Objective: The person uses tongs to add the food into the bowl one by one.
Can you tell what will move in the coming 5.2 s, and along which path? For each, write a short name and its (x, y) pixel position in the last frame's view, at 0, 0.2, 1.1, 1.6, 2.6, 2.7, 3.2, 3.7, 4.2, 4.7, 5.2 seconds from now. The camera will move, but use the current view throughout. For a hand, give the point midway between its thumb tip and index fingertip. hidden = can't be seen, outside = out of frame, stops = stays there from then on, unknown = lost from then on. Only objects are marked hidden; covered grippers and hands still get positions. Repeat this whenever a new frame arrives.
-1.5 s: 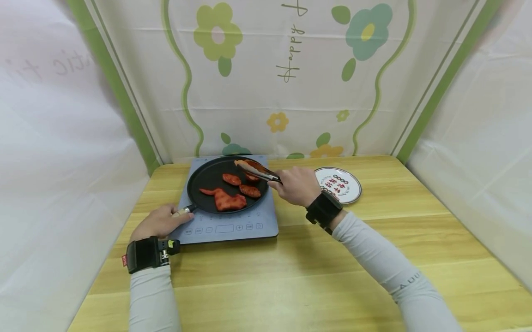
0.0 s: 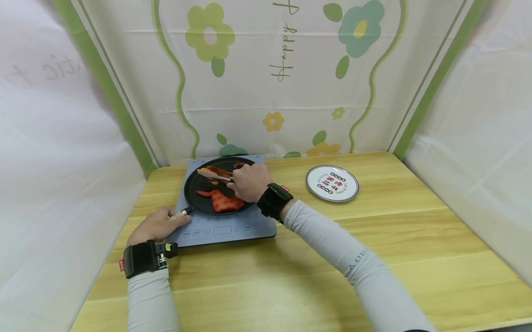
metal tongs: (219, 175) (217, 176) (209, 181) (213, 181) (249, 187) (254, 187) (287, 183) (314, 170) (331, 173) (335, 178) (333, 181)
orange food piece: (206, 172) (205, 173) (202, 179) (202, 180) (206, 183) stops
right hand: (234, 187) (229, 186) (222, 191) (230, 192) (263, 195) (268, 196) (297, 193) (323, 184) (343, 184) (347, 188) (345, 192)

